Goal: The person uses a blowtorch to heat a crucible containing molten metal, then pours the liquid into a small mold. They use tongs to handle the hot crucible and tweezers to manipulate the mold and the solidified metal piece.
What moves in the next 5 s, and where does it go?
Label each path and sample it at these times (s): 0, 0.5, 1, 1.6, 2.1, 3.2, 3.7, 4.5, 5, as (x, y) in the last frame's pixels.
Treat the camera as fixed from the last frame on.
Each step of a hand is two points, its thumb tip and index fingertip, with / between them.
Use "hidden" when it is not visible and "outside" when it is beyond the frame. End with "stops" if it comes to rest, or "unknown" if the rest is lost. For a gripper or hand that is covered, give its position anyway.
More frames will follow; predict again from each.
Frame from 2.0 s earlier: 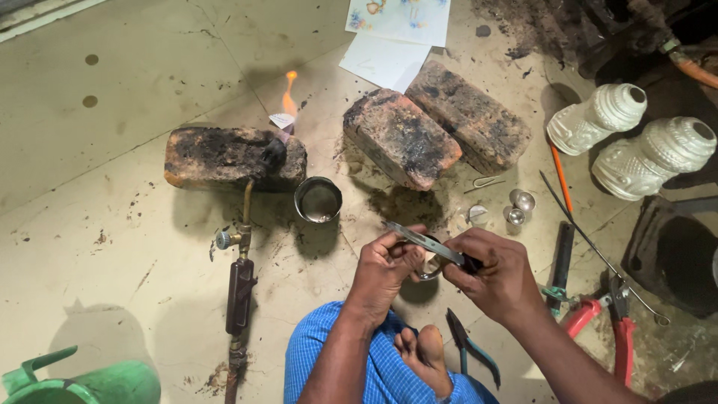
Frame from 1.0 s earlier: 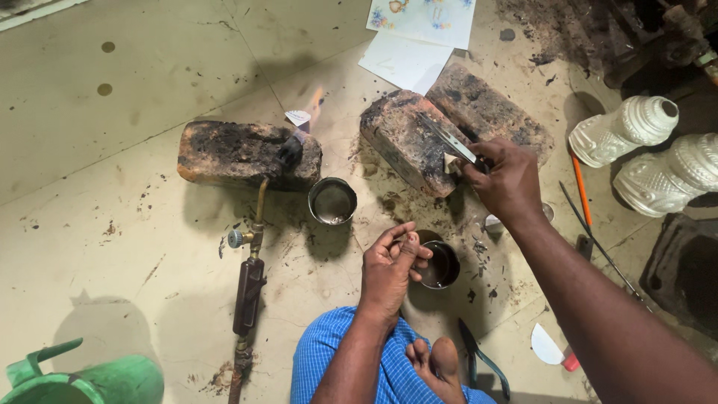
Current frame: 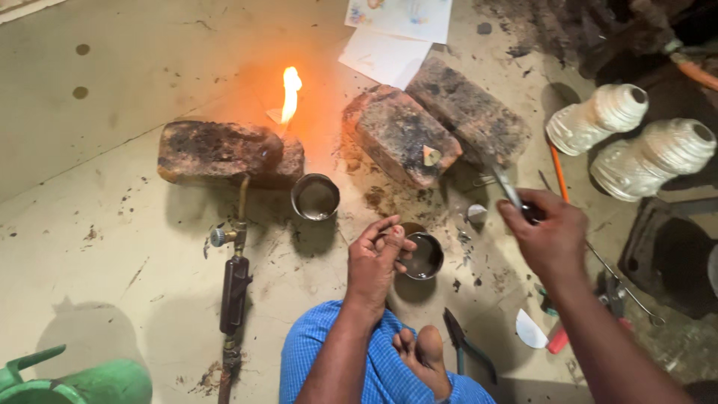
metal tweezers: (505, 185) (432, 128) (548, 92) (504, 96) (506, 95) (534, 106) (552, 196) (497, 219) (477, 235)
small silver cone: (431, 156) (429, 152) (518, 120) (486, 120) (490, 121) stops
small silver cone: (477, 213) (477, 213) (477, 213) (477, 213) (477, 213) (477, 213) (477, 213) (439, 244) (419, 238)
left hand: (400, 229)/(400, 220) (397, 227)/(397, 217) (401, 225)/(401, 216) (402, 225)/(401, 215) (402, 224)/(400, 214) (402, 225)/(401, 216) (405, 231)/(403, 219) (427, 249)/(434, 233) (427, 257)/(422, 217)
right hand: (502, 205)/(509, 196) (440, 151)/(444, 138) (525, 119)/(536, 118) (495, 123)/(504, 117) (504, 126)/(507, 117) (525, 129)/(531, 123) (532, 214)/(545, 213) (460, 246)/(472, 250) (436, 255)/(437, 253)

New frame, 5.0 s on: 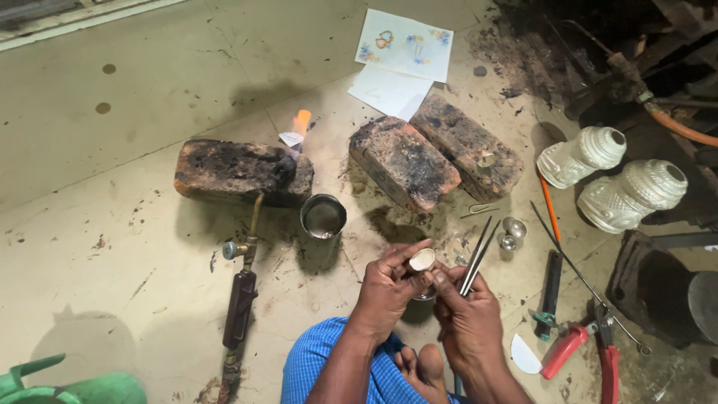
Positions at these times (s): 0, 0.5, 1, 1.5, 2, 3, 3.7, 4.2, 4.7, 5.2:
metal tweezers: (479, 257) (494, 323) (460, 312) (457, 312) (459, 298) (460, 284) (478, 280) (457, 303) (468, 314) (474, 317)
small silver cone: (422, 260) (411, 250) (412, 249) (412, 251) (415, 252) (423, 257) (410, 248) stops
small steel cup with dark liquid: (424, 287) (424, 287) (432, 287) (430, 288) (426, 279) (426, 279) (426, 279) (430, 280) (440, 290) (447, 294)
left hand: (434, 276)/(429, 239) (419, 265)/(411, 229) (416, 261)/(412, 234) (416, 263)/(413, 237) (416, 263)/(415, 238) (424, 265)/(424, 242) (408, 253)/(408, 233) (415, 260)/(410, 235) stops
right hand: (441, 275)/(442, 273) (500, 342)/(497, 316) (481, 328)/(467, 317) (483, 328)/(466, 316) (483, 317)/(476, 301) (495, 329)/(483, 302) (504, 320)/(494, 293) (478, 318)/(468, 316) (496, 338)/(484, 329) (503, 340)/(484, 322)

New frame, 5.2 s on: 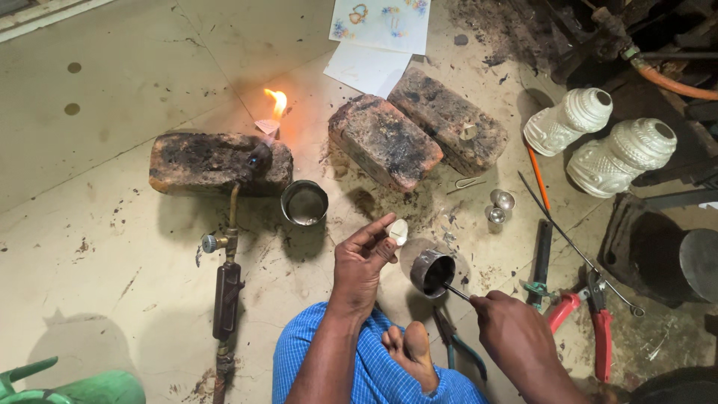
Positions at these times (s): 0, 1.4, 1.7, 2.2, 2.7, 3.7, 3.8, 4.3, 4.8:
metal tweezers: (460, 294) (433, 255) (509, 255) (492, 277) (479, 265) (469, 259) (470, 259) (467, 254) (444, 280)
right hand: (488, 315)/(470, 298) (469, 297)/(453, 266) (529, 293)/(534, 272) (507, 299)/(508, 286) (494, 285)/(494, 273) (483, 276)/(483, 270) (484, 277)/(482, 271) (481, 276)/(477, 263) (462, 298)/(455, 286)

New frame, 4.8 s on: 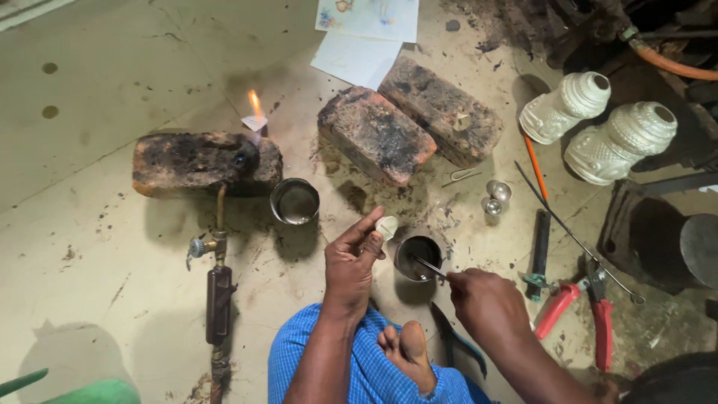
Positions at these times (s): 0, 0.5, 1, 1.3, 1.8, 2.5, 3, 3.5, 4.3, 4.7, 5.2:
metal tweezers: (440, 273) (434, 255) (488, 256) (483, 269) (474, 262) (444, 272) (441, 256) (405, 219) (412, 126) (392, 113) (395, 112)
small silver cone: (386, 228) (394, 229) (391, 228) (391, 229) (391, 229) (390, 228) (392, 229) (401, 235) (408, 152) (388, 139) (387, 140)
left hand: (385, 232)/(383, 210) (391, 234)/(389, 211) (389, 236)/(386, 212) (389, 235)/(386, 211) (389, 236)/(387, 212) (387, 234)/(386, 210) (389, 234)/(388, 211) (398, 241)/(400, 221) (387, 226)/(373, 197) (384, 223)/(380, 202) (383, 221)/(382, 204)
right hand: (458, 290)/(450, 278) (460, 289)/(459, 265) (505, 285)/(504, 268) (501, 290)/(500, 277) (490, 281)/(487, 268) (461, 291)/(455, 274) (461, 283)/(460, 261) (416, 241)/(417, 217) (424, 149)/(428, 142) (403, 135)/(407, 128) (403, 139)/(410, 125)

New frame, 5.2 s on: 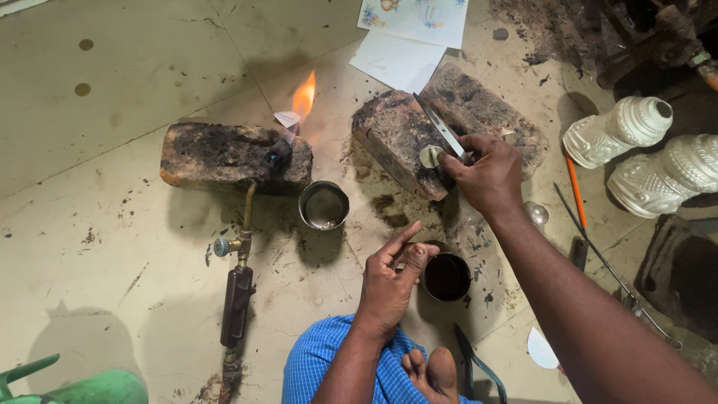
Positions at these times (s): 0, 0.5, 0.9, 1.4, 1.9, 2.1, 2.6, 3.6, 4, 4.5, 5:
metal tweezers: (443, 129) (443, 128) (521, 108) (522, 88) (554, 81) (564, 94) (551, 117) (531, 125) (465, 146) (462, 153) (502, 186)
small silver cone: (431, 157) (437, 156) (498, 136) (512, 115) (539, 106) (552, 119) (538, 143) (510, 149) (449, 170) (440, 174) (439, 175)
right hand: (449, 158)/(457, 144) (451, 158)/(455, 147) (508, 144)/(515, 136) (521, 117)/(528, 110) (547, 111)/(556, 106) (558, 125)/(567, 115) (547, 144)/(555, 138) (523, 164)/(528, 154) (459, 173)/(463, 173) (453, 178)/(462, 172) (486, 207)/(493, 212)

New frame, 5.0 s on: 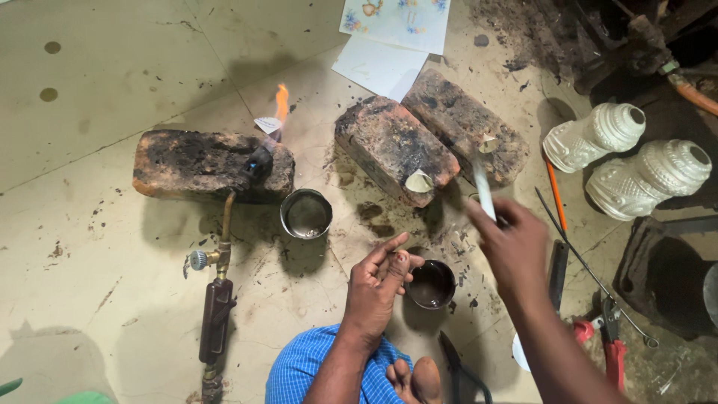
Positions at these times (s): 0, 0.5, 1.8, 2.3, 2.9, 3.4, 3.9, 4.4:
metal tweezers: (484, 193) (511, 341) (501, 333) stops
small silver cone: (418, 182) (418, 182) (542, 305) (539, 317) (541, 316) (536, 313) (449, 214) (416, 192)
charred red brick with stamped letters: (396, 150) (396, 150) (399, 149) (393, 174) (399, 151) (391, 158) stops
left hand: (406, 253)/(408, 236) (407, 257)/(403, 238) (482, 164)/(392, 111) (444, 216)/(380, 150) (422, 183)/(363, 144) (408, 195)/(364, 169) (380, 215)/(357, 187) (400, 208)/(400, 184)
right hand: (469, 214)/(476, 219) (508, 308)/(521, 295) (562, 306)/(566, 295) (560, 322)/(562, 313) (563, 323)/(564, 313) (559, 317)/(560, 307) (469, 213)/(470, 205) (432, 186)/(430, 180)

